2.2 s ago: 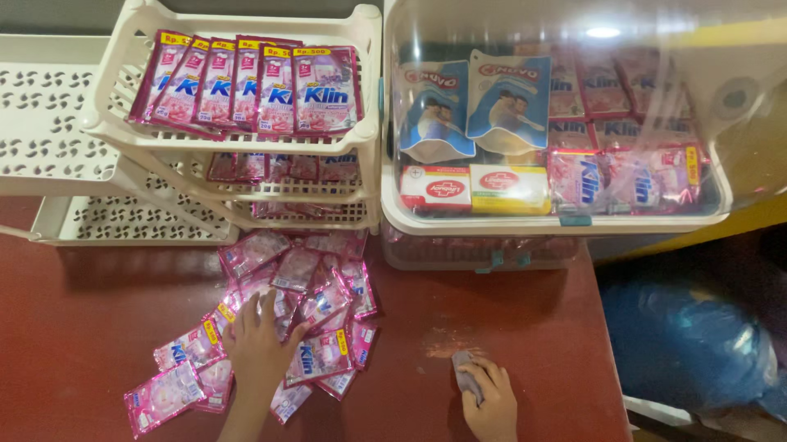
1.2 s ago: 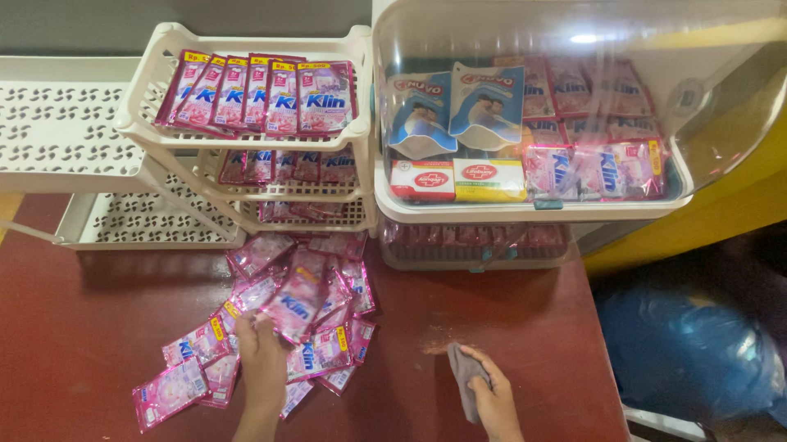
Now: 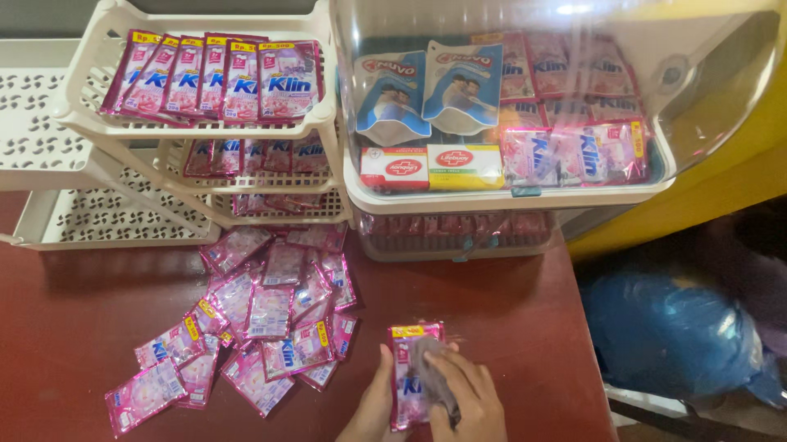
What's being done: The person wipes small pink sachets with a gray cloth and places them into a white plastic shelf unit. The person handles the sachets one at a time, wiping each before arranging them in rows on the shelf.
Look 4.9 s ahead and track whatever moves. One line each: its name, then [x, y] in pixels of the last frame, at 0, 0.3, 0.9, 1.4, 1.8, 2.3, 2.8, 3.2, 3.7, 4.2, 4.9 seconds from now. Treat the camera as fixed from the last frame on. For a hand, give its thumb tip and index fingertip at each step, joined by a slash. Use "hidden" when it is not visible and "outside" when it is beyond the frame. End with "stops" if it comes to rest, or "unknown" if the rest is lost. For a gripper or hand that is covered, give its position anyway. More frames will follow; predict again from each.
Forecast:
gray cloth: [433, 374] [426, 391] [426, 381] [416, 388] [413, 385] [437, 364] [429, 364] [429, 367] [413, 388] [432, 360] [413, 368]
pink Klin sachet: [416, 374] [417, 370] [425, 369] [411, 354] [412, 353] [411, 362] [423, 370] [419, 366] [410, 360] [402, 337] [410, 344]
left hand: [382, 345]/[439, 342] [383, 348]/[450, 354] [389, 345]/[445, 341] [372, 334]/[426, 323] [375, 331]/[430, 323] [377, 334]/[432, 326] [389, 340]/[431, 324] [381, 339]/[432, 329] [373, 342]/[416, 319] [365, 314]/[423, 303] [363, 328]/[426, 321]
right hand: [444, 408]/[433, 361] [422, 412]/[420, 375] [440, 416]/[431, 369] [420, 416]/[408, 374] [411, 413]/[405, 372] [436, 391]/[435, 344] [430, 394]/[432, 350] [434, 397]/[431, 351] [418, 413]/[403, 375] [434, 383]/[424, 343] [390, 403]/[405, 344]

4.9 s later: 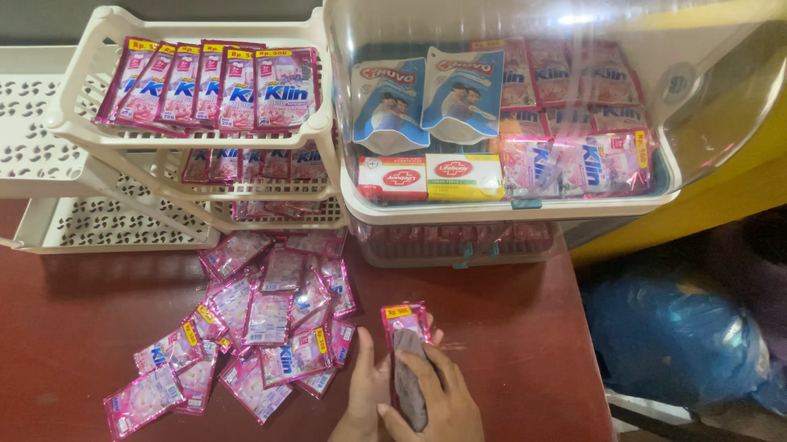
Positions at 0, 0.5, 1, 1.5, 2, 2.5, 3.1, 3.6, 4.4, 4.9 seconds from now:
gray cloth: [411, 374] [438, 385] [407, 359] [400, 377] [396, 371] [411, 379] [413, 378] [410, 379] [411, 373] [416, 377]
pink Klin sachet: [407, 350] [386, 363] [407, 362] [398, 347] [397, 343] [408, 348] [413, 347] [410, 347] [418, 350] [407, 347]
left hand: [360, 333]/[424, 326] [362, 328]/[391, 296] [372, 322]/[418, 302] [356, 314]/[422, 300] [371, 330]/[417, 312] [385, 332]/[430, 318] [390, 332]/[433, 321] [387, 332]/[433, 320] [380, 333]/[437, 325] [370, 334]/[426, 323]
right hand: [387, 410]/[402, 350] [422, 384]/[430, 356] [400, 395]/[402, 348] [402, 407]/[397, 366] [406, 415]/[408, 366] [429, 440]/[434, 398] outside/[448, 417] outside/[454, 421] [396, 419]/[399, 376] [419, 411]/[413, 368]

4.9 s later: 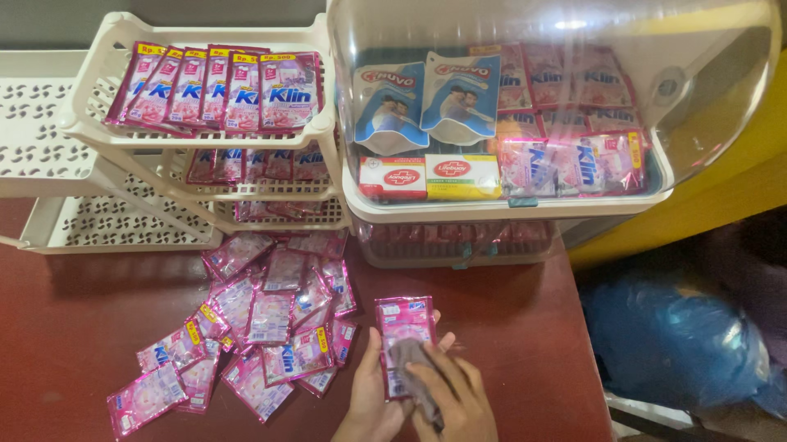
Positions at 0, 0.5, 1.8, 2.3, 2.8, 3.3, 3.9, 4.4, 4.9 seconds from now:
gray cloth: [416, 376] [439, 357] [417, 390] [432, 373] [414, 360] [415, 358] [413, 361] [415, 360] [332, 355]
pink Klin sachet: [407, 346] [418, 365] [430, 369] [373, 359] [291, 251] hidden hidden [325, 205] [325, 205]
pink Klin sachet: [285, 270] [285, 270] [285, 270] [285, 270] hidden hidden hidden [297, 291] [307, 357]
left hand: [371, 333]/[426, 323] [388, 338]/[435, 334] [389, 348]/[443, 337] [339, 340]/[376, 321] [313, 274]/[296, 253] [337, 233]/[326, 207] [314, 285]/[302, 250] [275, 306]/[274, 292] [258, 378]/[307, 336]
right hand: [418, 409]/[412, 366] [436, 380]/[441, 340] [422, 425]/[412, 379] [432, 396]/[433, 358] [400, 377]/[409, 349] [401, 376]/[411, 346] [399, 379]/[409, 350] [407, 377]/[413, 350] [324, 378]/[323, 338]

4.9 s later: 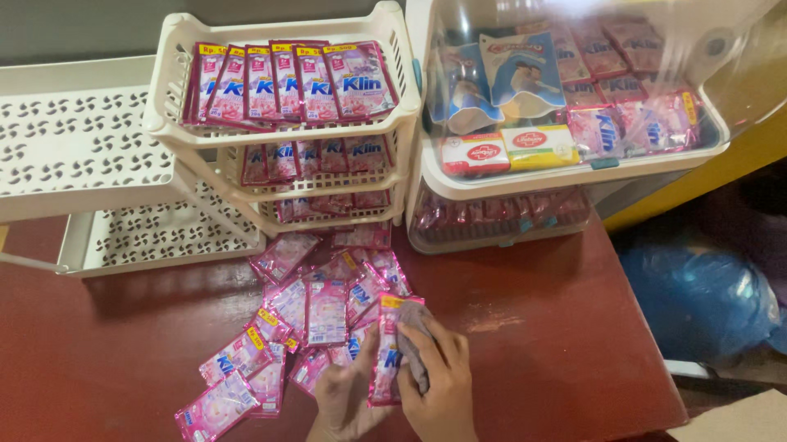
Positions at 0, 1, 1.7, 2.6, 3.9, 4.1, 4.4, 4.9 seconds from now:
gray cloth: [414, 344] [385, 392] [466, 385] [483, 372] [425, 387] [452, 369] [456, 379] [358, 381]
pink Klin sachet: [396, 347] [386, 358] [480, 355] [455, 361] [421, 362] [457, 374] [439, 377] [224, 318]
left hand: [347, 375]/[384, 328] [351, 343]/[402, 319] [435, 346]/[483, 318] [436, 353]/[452, 322] [388, 349]/[437, 331] [426, 356]/[464, 341] [405, 357]/[451, 340] [182, 307]/[241, 282]
right hand: [409, 367]/[405, 328] [379, 426]/[380, 377] [472, 424]/[463, 375] [474, 384]/[475, 353] [431, 422]/[413, 377] [456, 406]/[448, 354] [460, 413]/[448, 369] [366, 408]/[352, 375]

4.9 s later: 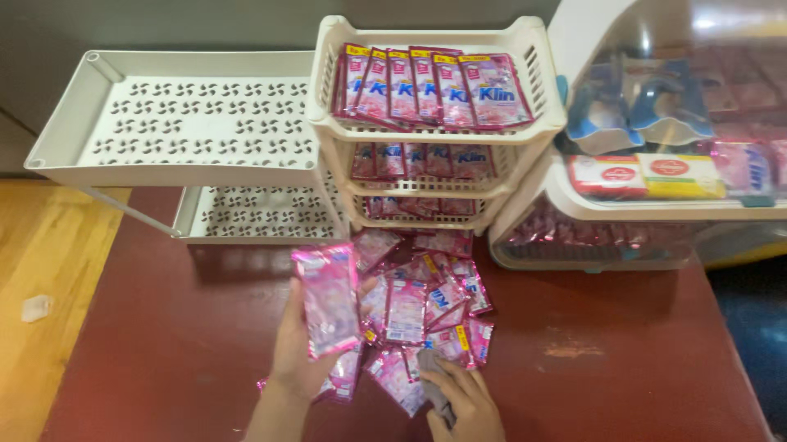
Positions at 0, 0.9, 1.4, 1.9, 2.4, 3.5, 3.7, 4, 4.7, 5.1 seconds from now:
gray cloth: [434, 381] [437, 381] [442, 383] [443, 387] [440, 386] [589, 389] [590, 382] [573, 415] [560, 412] [571, 407]
pink Klin sachet: [328, 298] [126, 130] [124, 122] [129, 110] [135, 91] stops
pink Klin sachet: [406, 311] [406, 311] [406, 311] [406, 311] [406, 311] [438, 317] [543, 380] [565, 389] [571, 391] [559, 379]
left hand: [295, 282]/[343, 266] [146, 120]/[146, 122] [146, 131]/[146, 115] [134, 110]/[147, 101] [113, 124]/[62, 87] [432, 337]/[413, 298] [516, 366]/[539, 343] [522, 364]/[561, 340] [532, 372]/[568, 351] [519, 360]/[561, 338]
right hand: [439, 409]/[429, 374] [432, 403]/[435, 370] [435, 405]/[438, 371] [436, 407]/[438, 374] [436, 407]/[437, 374] [584, 408]/[586, 371] [587, 409]/[588, 370] outside/[561, 403] [570, 431]/[559, 398] [570, 438]/[567, 395]

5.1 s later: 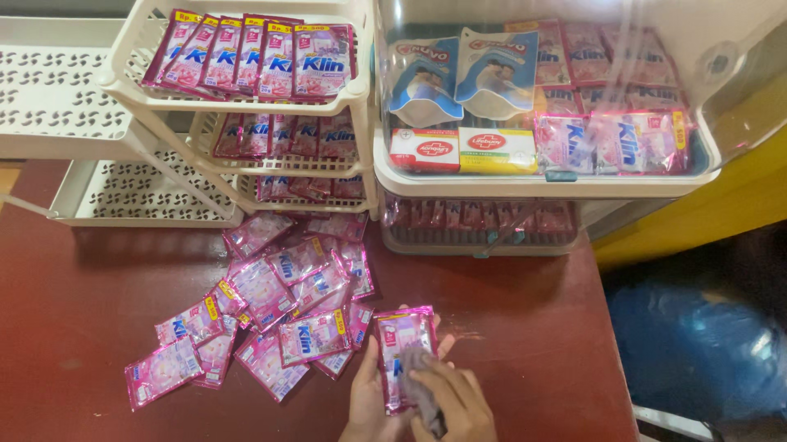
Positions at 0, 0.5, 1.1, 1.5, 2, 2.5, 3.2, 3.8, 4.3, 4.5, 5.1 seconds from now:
gray cloth: [421, 384] [433, 361] [436, 370] [434, 367] [480, 365] [449, 371] [440, 373] [414, 374] [406, 378] [378, 371] [338, 362]
pink Klin sachet: [407, 357] [430, 368] [421, 351] [427, 347] [394, 352] [424, 367] [421, 351] [428, 357] [380, 358] [367, 371] outside
left hand: [374, 339]/[420, 317] [392, 337]/[437, 329] [386, 334]/[434, 319] [380, 333]/[434, 321] [369, 326]/[387, 296] [393, 328]/[431, 303] [386, 317]/[424, 292] [390, 325]/[433, 303] [346, 332]/[390, 308] [332, 330]/[376, 312] outside
right hand: [417, 415]/[415, 372] [427, 398]/[432, 357] [431, 392]/[426, 361] [429, 388]/[424, 365] [463, 369]/[478, 353] [438, 394]/[445, 358] [442, 401]/[430, 360] [421, 400]/[412, 368] [411, 414]/[400, 368] [375, 409]/[371, 363] [335, 383]/[334, 347]

